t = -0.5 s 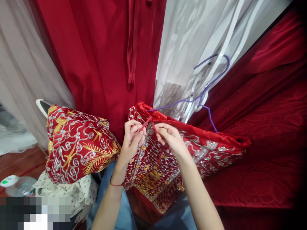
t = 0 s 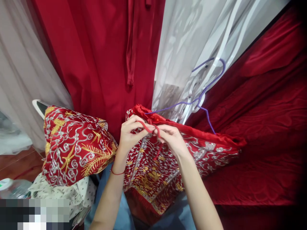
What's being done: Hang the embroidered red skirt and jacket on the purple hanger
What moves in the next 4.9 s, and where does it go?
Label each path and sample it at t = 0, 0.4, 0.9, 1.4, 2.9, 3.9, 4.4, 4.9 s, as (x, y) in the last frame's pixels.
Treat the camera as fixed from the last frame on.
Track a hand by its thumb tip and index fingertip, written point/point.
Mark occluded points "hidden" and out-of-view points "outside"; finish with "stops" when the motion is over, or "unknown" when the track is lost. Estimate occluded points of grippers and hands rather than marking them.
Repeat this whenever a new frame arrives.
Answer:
embroidered red skirt: (166, 161) (164, 161) (166, 160) (167, 162) (167, 155) (164, 150) (166, 146) (166, 148)
left hand: (151, 127)/(152, 126) (154, 134)/(155, 135) (155, 132)/(154, 134) (140, 111)/(141, 112) (148, 109)/(145, 110) (146, 110)/(143, 107) (146, 114)/(143, 114) (145, 119)/(144, 120)
right hand: (153, 130)/(151, 131) (153, 129)/(149, 126) (153, 129)/(150, 128) (169, 120)/(168, 119) (222, 149)/(231, 142) (165, 129)/(166, 128) (154, 116)/(153, 112) (153, 117)/(153, 117)

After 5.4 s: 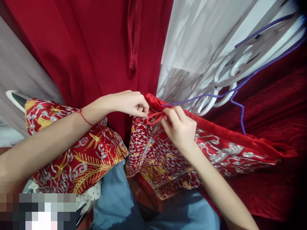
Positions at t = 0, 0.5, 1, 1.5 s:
left hand: (144, 114)/(142, 118) (162, 115)/(157, 117) (160, 115)/(149, 122) (148, 112)/(137, 115)
right hand: (164, 115)/(163, 112) (161, 129)/(163, 136) (170, 121)/(166, 122) (183, 121)/(181, 126)

